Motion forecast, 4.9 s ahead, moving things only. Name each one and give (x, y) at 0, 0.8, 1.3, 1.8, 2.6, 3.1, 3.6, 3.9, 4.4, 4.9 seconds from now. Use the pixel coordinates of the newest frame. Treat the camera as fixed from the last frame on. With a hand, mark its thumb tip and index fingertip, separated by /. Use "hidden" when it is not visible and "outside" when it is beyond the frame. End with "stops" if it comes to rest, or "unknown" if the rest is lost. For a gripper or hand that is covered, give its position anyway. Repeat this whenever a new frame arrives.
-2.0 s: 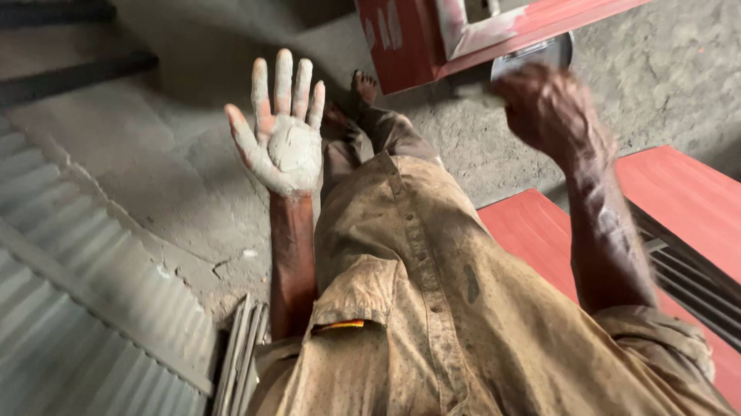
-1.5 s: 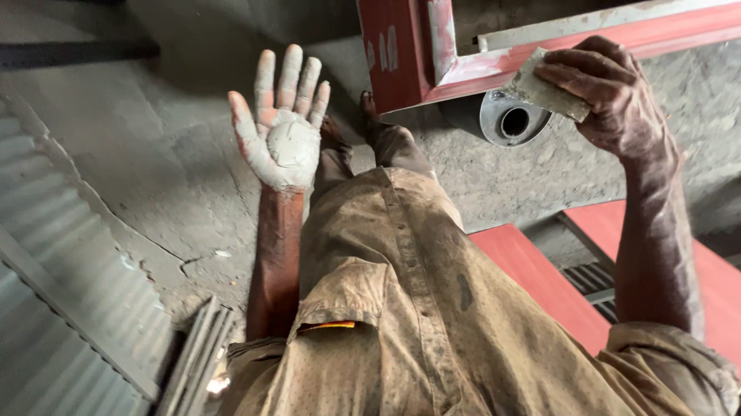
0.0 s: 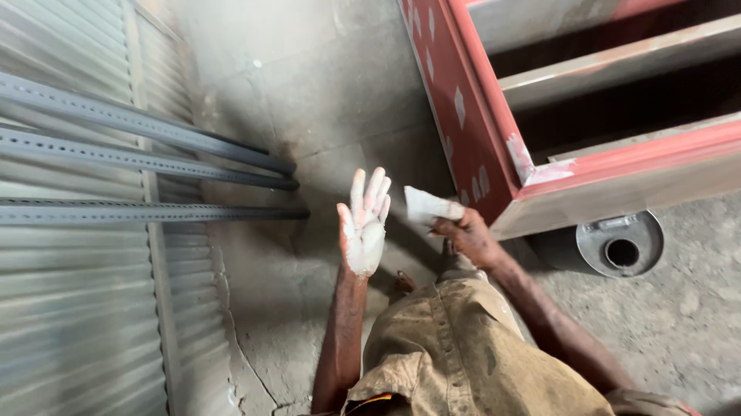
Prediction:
flat metal putty scraper: (433, 208) (358, 82) (298, 43) outside outside outside outside outside outside outside
lump of grey putty: (370, 240) (307, 107) hidden hidden hidden hidden hidden hidden hidden outside
left hand: (337, 206)/(362, 171) (272, 73)/(292, 56) (243, 21)/outside outside outside outside outside outside outside outside
right hand: (436, 223)/(428, 216) (365, 89)/(359, 83) (360, 51)/(350, 24) (360, 120)/(366, 125) outside unknown

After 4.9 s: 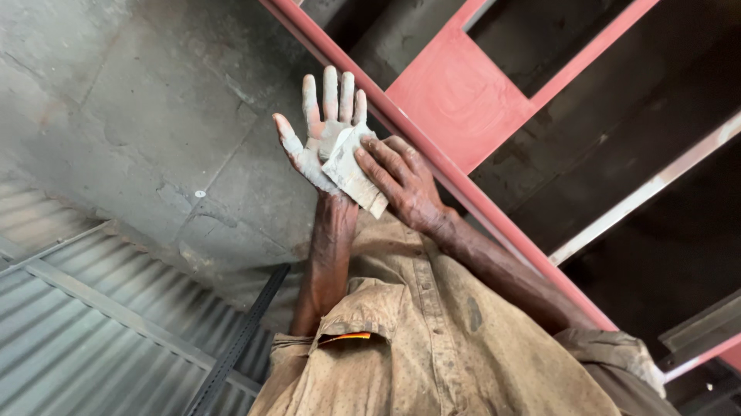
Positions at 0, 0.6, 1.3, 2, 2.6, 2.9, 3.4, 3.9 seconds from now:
flat metal putty scraper: (354, 169) (390, 143) (430, 105) (405, 118) (402, 119) (397, 120) (433, 155) (461, 194)
lump of grey putty: (328, 144) (351, 147) (327, 214) (335, 226) (335, 224) (338, 230) stops
left hand: (272, 117)/(307, 71) (334, 84)/(348, 59) (304, 169)/(321, 150) (312, 185)/(330, 174) (313, 182)/(331, 170) (315, 192)/(332, 180) (314, 190)/(331, 173) (315, 199)/(328, 179)
right hand: (372, 185)/(359, 149) (394, 156)/(385, 147) (449, 112)/(430, 98) (415, 121)/(405, 109) (412, 119)/(399, 106) (406, 117)/(392, 108) (437, 160)/(428, 152) (469, 205)/(455, 190)

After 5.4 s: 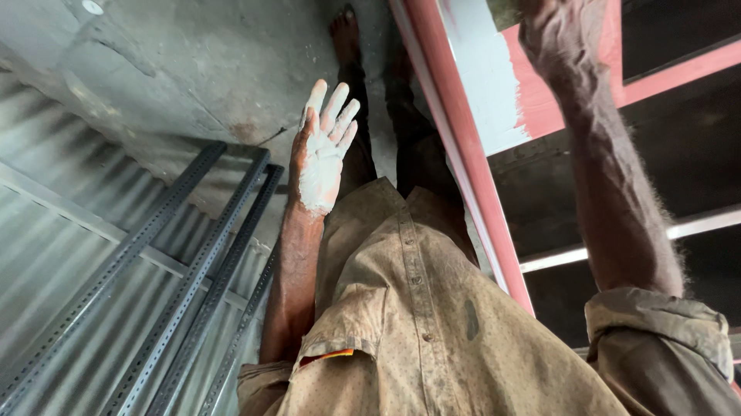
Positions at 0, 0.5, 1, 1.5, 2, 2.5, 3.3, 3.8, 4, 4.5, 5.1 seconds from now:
flat metal putty scraper: hidden hidden (507, 28) (525, 133) (526, 143) (434, 166) (451, 20) (447, 25) (449, 27) (460, 61) (493, 181)
lump of grey putty: (320, 177) (318, 175) (317, 173) (328, 178) (361, 179) (411, 131) (296, 149) (293, 150) (295, 150) (299, 151) (313, 166)
left hand: (306, 101)/(324, 66) (303, 116)/(322, 86) (302, 106)/(321, 74) (314, 115)/(332, 72) (357, 124)/(370, 75) (369, 59)/outside (224, 88)/(263, 36) (222, 90)/(261, 41) unknown

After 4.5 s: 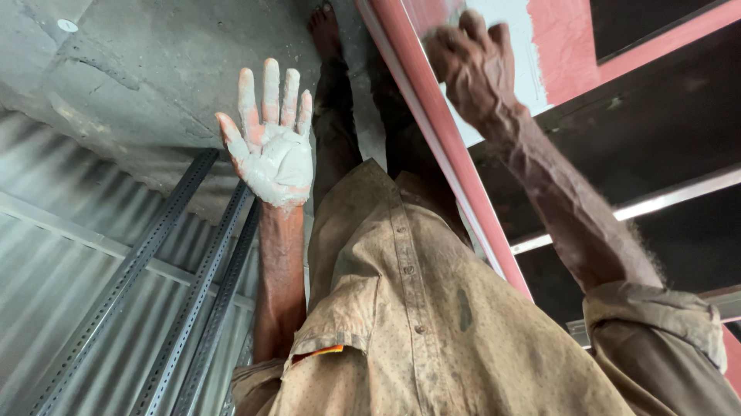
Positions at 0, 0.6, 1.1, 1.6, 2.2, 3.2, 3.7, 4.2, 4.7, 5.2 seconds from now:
flat metal putty scraper: (438, 53) (482, 169) (495, 154) (437, 182) (472, 122) hidden hidden (515, 3) (527, 114) (551, 133)
lump of grey putty: (284, 163) (299, 176) (413, 134) (317, 130) (327, 117) (334, 164) (323, 176) (320, 176) (331, 177) (395, 173)
left hand: (205, 107)/(239, 50) (238, 122)/(274, 66) (371, 55)/(417, 11) (188, 76)/outside (258, 18)/outside (311, 101)/(330, 46) (296, 125)/(318, 74) (290, 123)/(311, 72) (304, 131)/(325, 78) (398, 122)/(425, 56)
right hand: (448, 49)/(435, 45) (504, 178)/(489, 162) (484, 174)/(483, 146) (422, 217)/(428, 163) (463, 147)/(459, 126) unknown

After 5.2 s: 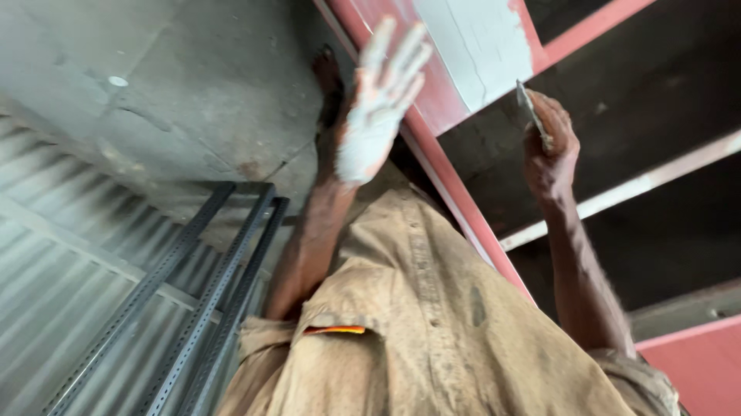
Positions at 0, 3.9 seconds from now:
lump of grey putty: (367, 139) (298, 143)
left hand: (360, 80)/(384, 26) (260, 94)/(293, 58)

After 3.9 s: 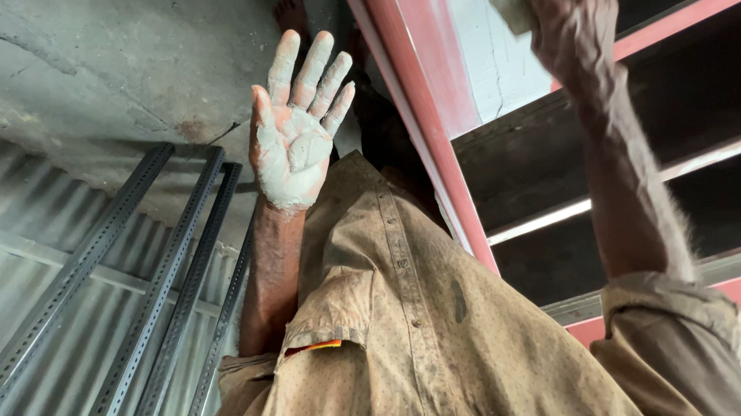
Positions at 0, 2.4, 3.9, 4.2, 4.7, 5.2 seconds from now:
flat metal putty scraper: hidden (516, 24) (419, 184) (497, 14) outside outside
lump of grey putty: (298, 156) (300, 161) (377, 100) (319, 110) (287, 147) (287, 148)
left hand: (253, 96)/(292, 48) (255, 103)/(294, 56) outside (223, 31)/outside (211, 95)/(259, 41) (211, 98)/(256, 43)

